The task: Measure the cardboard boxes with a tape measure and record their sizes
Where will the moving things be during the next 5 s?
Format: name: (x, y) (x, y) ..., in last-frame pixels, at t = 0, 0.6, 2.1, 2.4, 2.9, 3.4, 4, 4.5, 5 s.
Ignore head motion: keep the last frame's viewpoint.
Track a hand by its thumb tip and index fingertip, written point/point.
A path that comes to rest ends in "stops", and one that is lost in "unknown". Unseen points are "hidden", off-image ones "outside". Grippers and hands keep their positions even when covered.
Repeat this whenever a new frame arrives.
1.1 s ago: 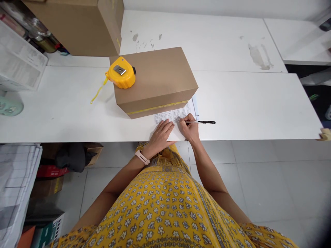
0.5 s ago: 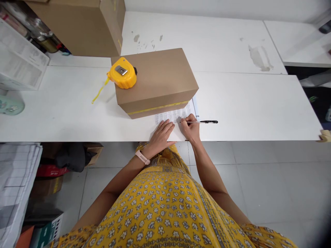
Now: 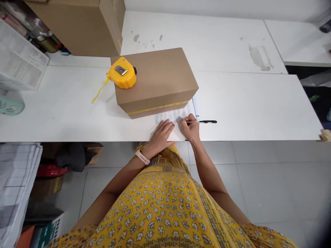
yellow tape measure: (123, 74) (123, 74) (147, 111) (181, 153) (157, 141) (76, 87) (95, 91) (93, 87) (91, 86)
black and clear pen: (199, 122) (211, 128) (207, 124) stops
left hand: (175, 141)/(176, 125) (176, 141)/(176, 125) (162, 120)/(156, 106) (194, 157)/(189, 147) (163, 143)/(162, 132) (64, 77)/(76, 81) (81, 81)/(93, 84) stops
right hand: (182, 119)/(186, 124) (198, 116)/(200, 117) (216, 113)/(211, 108) (205, 139)/(190, 140) (208, 140)/(201, 139) (205, 63)/(209, 61) (183, 71)/(184, 75) stops

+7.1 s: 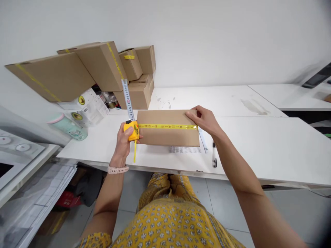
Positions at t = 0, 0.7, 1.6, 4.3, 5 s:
yellow tape measure: (131, 130) (162, 173) (126, 163) hidden (127, 128)
cardboard box with yellow tape: (168, 127) (167, 132) (167, 132) (135, 131) (135, 131)
black and clear pen: (214, 154) hidden hidden (177, 150) (192, 177)
printed paper sheets: (188, 149) (188, 149) hidden (186, 132) (187, 145)
left hand: (133, 129)/(132, 124) (164, 174)/(167, 161) (129, 170)/(130, 150) unknown
right hand: (187, 113)/(190, 115) (189, 120)/(180, 113) (189, 120)/(188, 112) (173, 151)/(176, 144) (190, 169)/(186, 169)

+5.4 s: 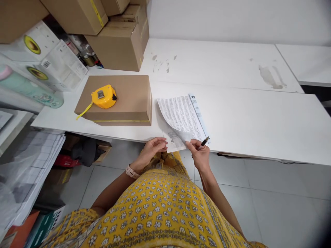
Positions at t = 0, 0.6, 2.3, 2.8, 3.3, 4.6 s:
black and clear pen: (202, 145) (198, 152) hidden (226, 164) (238, 156) hidden
printed paper sheets: (181, 121) (184, 122) (203, 127) (194, 134) (197, 134) (212, 136)
left hand: (167, 143)/(166, 141) (167, 140)/(163, 138) (201, 107)/(201, 109) (195, 147)/(194, 151) (186, 106)/(185, 106) (167, 118)/(184, 119)
right hand: (186, 142)/(189, 144) (188, 148)/(189, 151) unknown

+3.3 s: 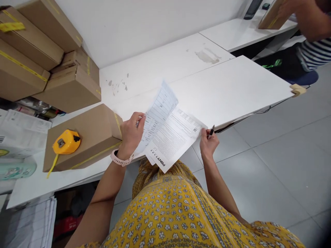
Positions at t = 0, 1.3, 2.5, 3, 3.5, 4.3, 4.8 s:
black and clear pen: (211, 133) hidden (194, 121) (183, 129) (178, 132) (182, 102) (196, 127)
printed paper sheets: (169, 132) (180, 128) (169, 130) (167, 132) (168, 130) (170, 132) (162, 137)
left hand: (143, 117)/(143, 116) (127, 136)/(146, 127) (142, 150)/(150, 135) (153, 146)/(152, 136) (166, 121)/(158, 112) (175, 124)/(175, 115) (176, 125)/(169, 114)
right hand: (203, 128)/(202, 133) (196, 122)/(201, 122) (182, 121)/(189, 112) (179, 132)/(178, 127) (177, 135)/(176, 128) (181, 108)/(182, 108) (191, 130)/(195, 130)

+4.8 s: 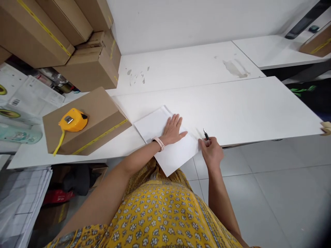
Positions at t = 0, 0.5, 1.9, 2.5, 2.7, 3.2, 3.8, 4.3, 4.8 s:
black and clear pen: (207, 138) (201, 149) (217, 147) (163, 112) (163, 116) (167, 109) (166, 107) (164, 109) (167, 107)
printed paper sheets: (168, 139) (169, 137) (171, 135) (180, 139) stops
left hand: (186, 131)/(181, 118) (187, 137)/(188, 121) (153, 154)/(164, 146) (162, 170)/(171, 155) (154, 138)/(160, 134) (152, 116)/(152, 105) (151, 117)/(153, 107) (151, 117)/(153, 107) (148, 116)/(153, 106)
right hand: (200, 140)/(204, 142) (190, 146)/(196, 146) (212, 142)/(218, 131) (158, 102)/(154, 110) (153, 109)/(153, 109) (154, 109)/(156, 110) (153, 111)/(158, 113) (151, 112)/(157, 114) (154, 111)/(159, 113)

